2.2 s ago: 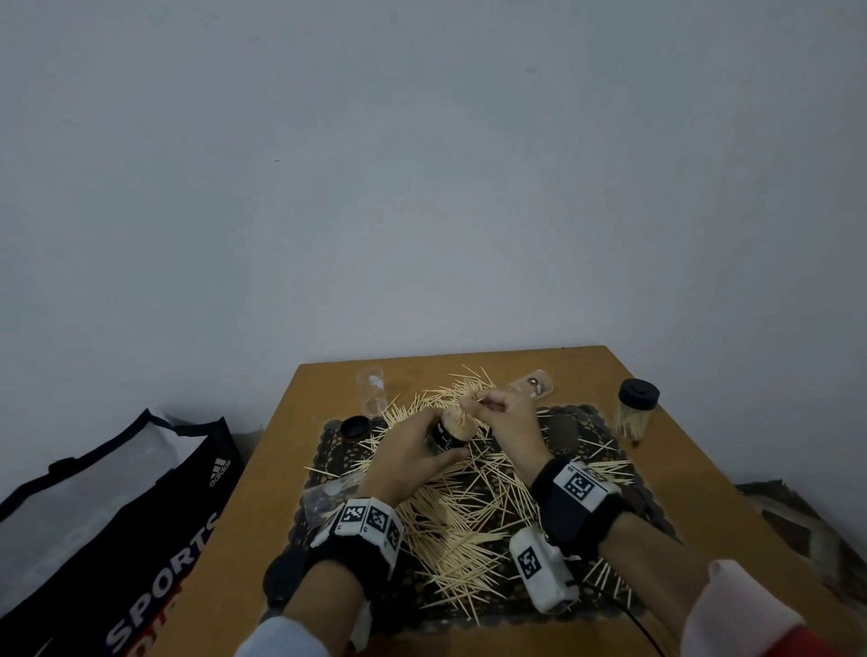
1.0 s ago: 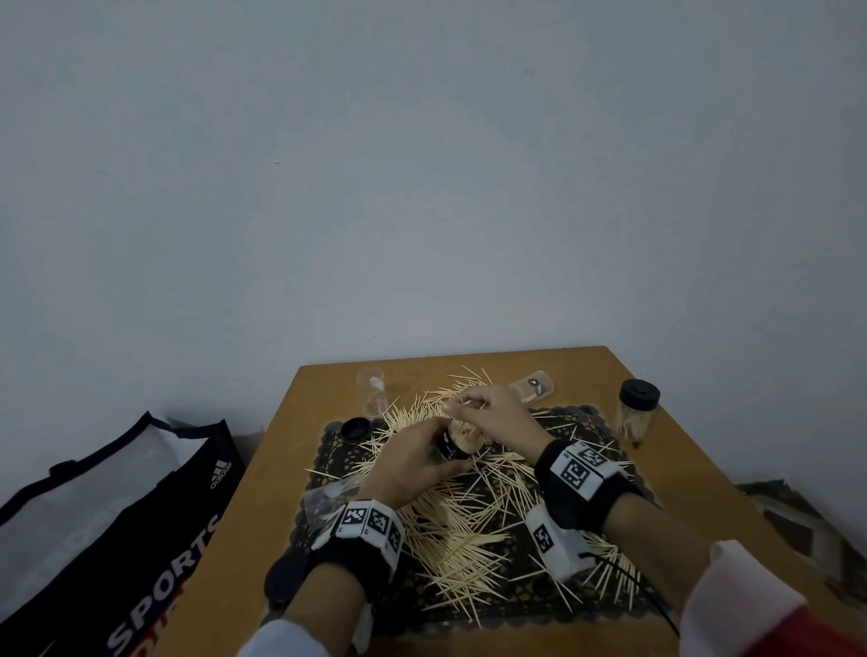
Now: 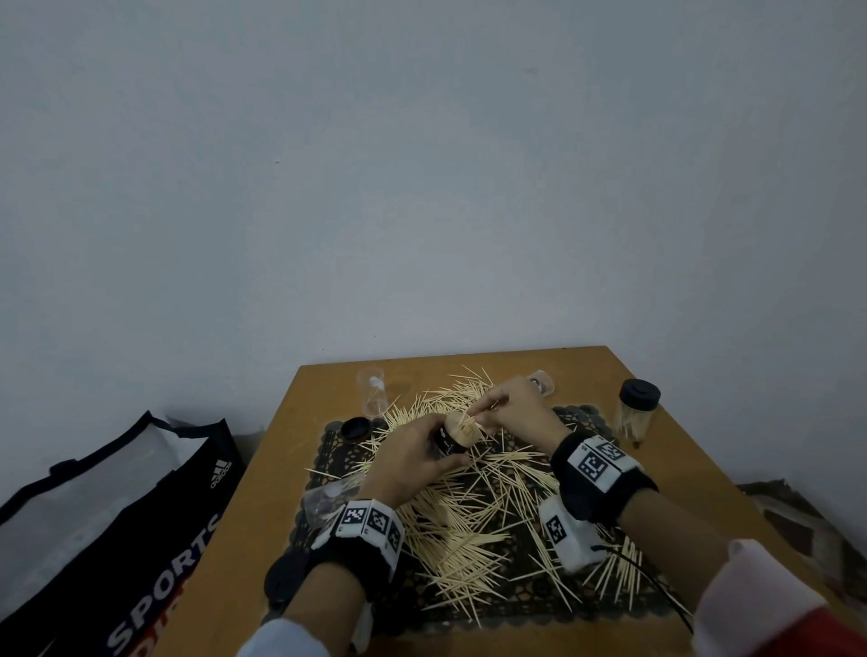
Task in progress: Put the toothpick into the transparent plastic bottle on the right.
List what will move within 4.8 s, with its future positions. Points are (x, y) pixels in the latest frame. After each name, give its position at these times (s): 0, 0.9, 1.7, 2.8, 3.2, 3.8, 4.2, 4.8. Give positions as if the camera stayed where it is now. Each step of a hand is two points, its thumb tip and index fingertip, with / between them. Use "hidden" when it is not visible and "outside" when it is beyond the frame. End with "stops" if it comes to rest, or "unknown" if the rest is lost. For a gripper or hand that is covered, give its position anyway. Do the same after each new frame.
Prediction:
toothpick bottle with black label: (455, 433) (437, 427) (442, 423) (437, 418) (361, 392) (385, 407) (414, 413) (426, 423)
black round bottle lid: hidden hidden hidden (519, 419) (428, 441) (413, 383) (476, 473) (498, 496)
left hand: (471, 457)/(456, 423) (465, 437)/(445, 422) (465, 438)/(447, 417) (459, 435)/(435, 408) (385, 402)/(363, 379) (409, 421)/(386, 406) (438, 425)/(414, 408) (450, 437)/(425, 412)
right hand: (479, 420)/(471, 415) (442, 427)/(437, 399) (466, 423)/(458, 387) (515, 434)/(517, 432) (427, 430)/(419, 424) (407, 379)/(408, 371) (452, 408)/(430, 401) (489, 511)/(480, 475)

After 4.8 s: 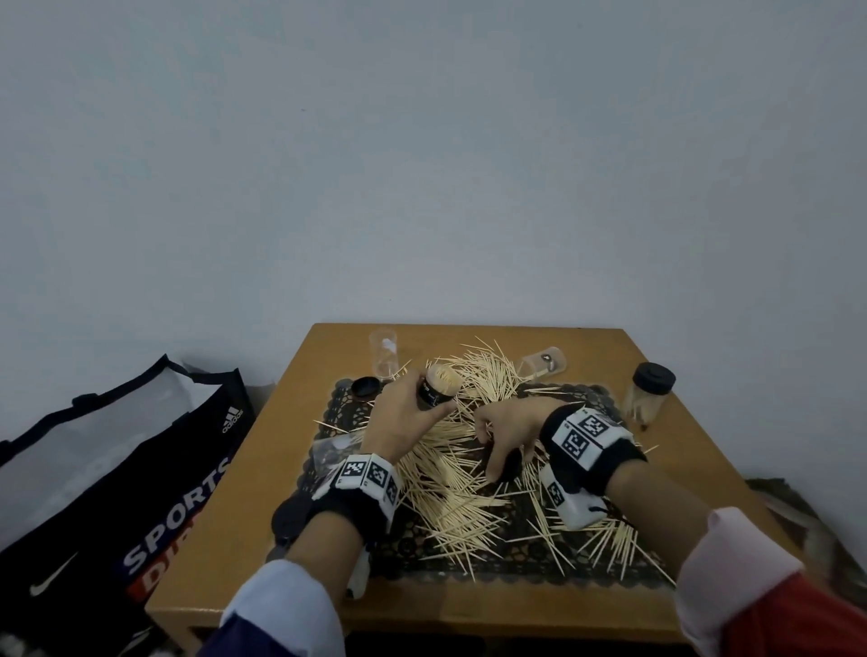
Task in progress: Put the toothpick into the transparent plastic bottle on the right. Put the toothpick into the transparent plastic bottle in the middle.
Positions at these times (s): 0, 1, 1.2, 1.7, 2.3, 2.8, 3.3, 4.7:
toothpick bottle with black label: (436, 387) (448, 404) (451, 405) (444, 404) (447, 408) (447, 403) (555, 397) (675, 417)
black round bottle lid: (501, 463) (466, 389) (470, 392) (462, 394) (468, 402) (462, 386) (567, 372) (680, 401)
left hand: (459, 402)/(436, 377) (469, 420)/(456, 387) (472, 421)/(460, 392) (447, 433)/(445, 402) (451, 432)/(451, 402) (450, 424)/(449, 393) (467, 424)/(455, 389) (453, 416)/(455, 404)
right hand: (491, 477)/(485, 442) (474, 408)/(452, 375) (470, 405)/(458, 375) (460, 407)/(457, 379) (462, 365)/(471, 405) (442, 386)/(444, 377) (548, 383)/(563, 360) (517, 382)/(518, 378)

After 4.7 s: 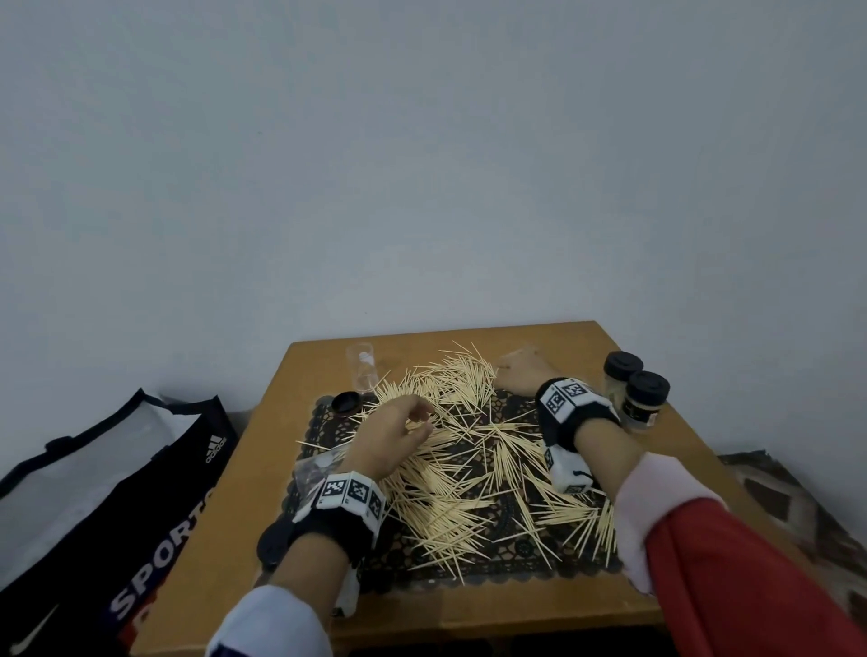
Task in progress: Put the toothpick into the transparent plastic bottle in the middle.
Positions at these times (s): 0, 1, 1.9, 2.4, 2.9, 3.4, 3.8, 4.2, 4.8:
clear plastic bottle: (519, 356) (443, 416) (443, 418) (444, 419) (444, 421) (443, 420) (443, 419) (443, 420) (436, 420)
bunch of toothpicks: hidden (552, 459) (552, 459) (548, 458) (546, 460) (532, 446) (515, 428) (507, 430) (477, 369)
left hand: (433, 422)/(434, 410) (448, 428)/(440, 403) (447, 431)/(435, 405) (448, 431)/(435, 406) (449, 433)/(435, 410) (449, 434)/(436, 410) (449, 432)/(436, 408) (448, 432)/(436, 399) (440, 435)/(435, 403)
right hand: (495, 382)/(496, 378) (517, 423)/(508, 387) (567, 492)/(545, 432) (562, 470)/(541, 445) (554, 491)/(541, 448) (550, 451)/(552, 445) (531, 430)/(531, 420) (534, 433)/(527, 427) (468, 383)/(468, 381)

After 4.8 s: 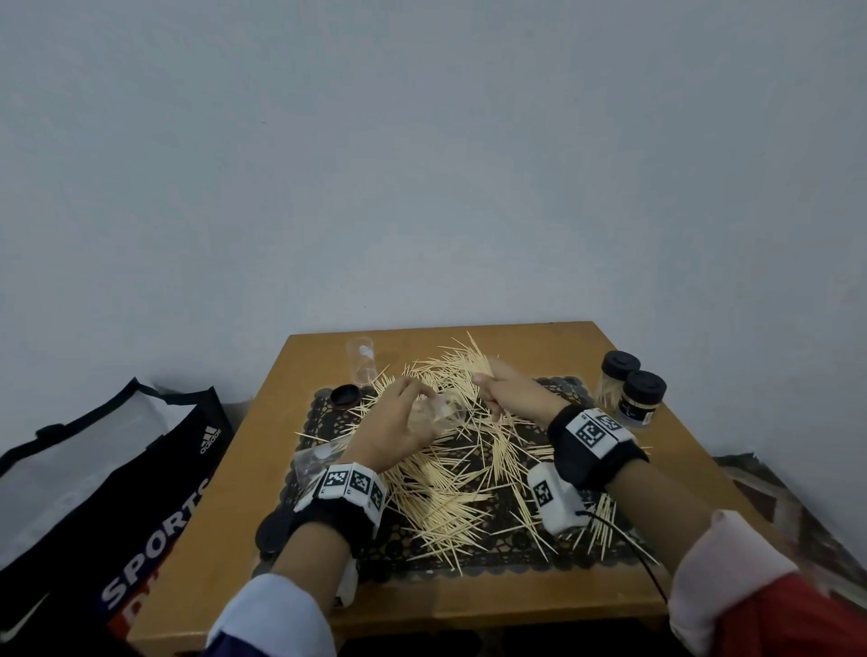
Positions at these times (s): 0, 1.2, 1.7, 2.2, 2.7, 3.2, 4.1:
clear plastic bottle: (439, 413) (431, 400) stops
bunch of toothpicks: (478, 364) (459, 348) (447, 390) (442, 391) hidden hidden hidden
bunch of toothpicks: hidden hidden hidden hidden (500, 439) (507, 432) (500, 420)
left hand: (439, 429)/(435, 398) (448, 411)/(431, 394) (448, 410)/(431, 393) (446, 407)/(428, 385) (446, 412)/(429, 392) stops
right hand: (469, 378)/(469, 376) (451, 349)/(425, 353) (453, 359)/(433, 359) (459, 355)/(444, 353) (483, 472)/(507, 406) (489, 458)/(513, 420) (524, 422)/(524, 424)

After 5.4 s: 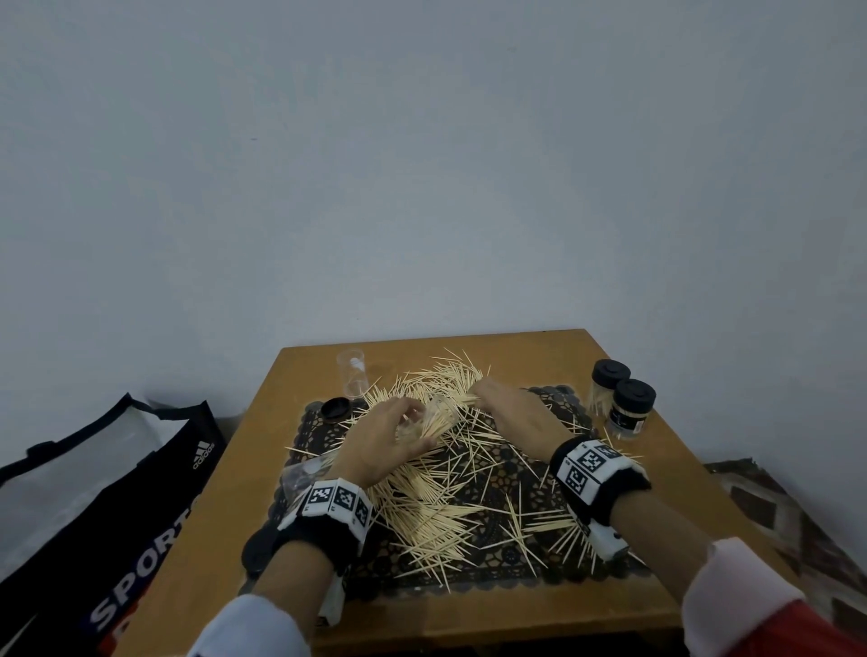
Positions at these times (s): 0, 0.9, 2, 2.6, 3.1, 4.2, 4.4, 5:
bunch of toothpicks: (462, 401) (460, 418) (459, 423) (450, 417) (451, 426) hidden hidden hidden
left hand: (441, 441)/(424, 412) (447, 446)/(437, 419) (449, 448)/(439, 422) (446, 438)/(433, 412) (449, 445)/(440, 415) (439, 435)/(422, 410) stops
right hand: (482, 402)/(467, 399) (478, 410)/(457, 397) (469, 412)/(454, 407) (464, 405)/(454, 391) (465, 414)/(457, 413) (494, 444)/(490, 430) (497, 435)/(499, 436) (497, 432)/(502, 434)

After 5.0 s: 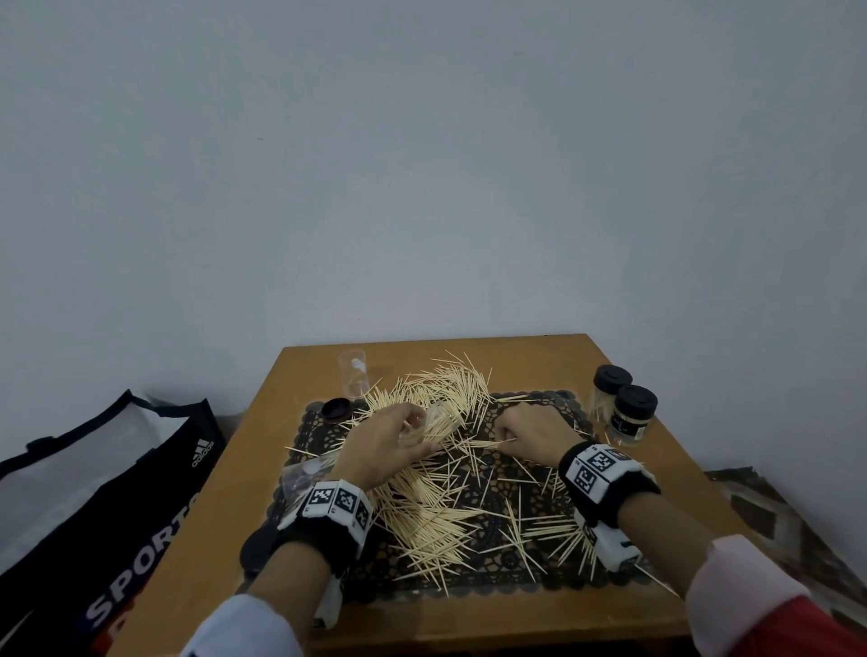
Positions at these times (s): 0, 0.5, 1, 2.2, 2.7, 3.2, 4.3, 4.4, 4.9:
clear plastic bottle: (432, 424) (431, 424) (443, 433) (447, 437) (440, 427) (442, 428) (416, 410) stops
small bunch of toothpicks: (480, 444) (476, 409) (460, 425) (461, 430) (453, 422) (454, 424) hidden hidden hidden
left hand: (441, 442)/(426, 415) (442, 443)/(424, 415) (449, 450)/(442, 420) (453, 455)/(448, 418) (448, 446)/(439, 411) (449, 448)/(442, 413) (424, 427)/(407, 391) (417, 421)/(398, 389) (415, 424)/(399, 390)
right hand: (498, 436)/(502, 438) (486, 404)/(488, 408) (463, 425)/(460, 415) (467, 417)/(472, 414) (477, 401)/(465, 396) (462, 407)/(460, 407) (461, 422)/(466, 381) (471, 409)/(479, 379) (431, 400)/(483, 364)

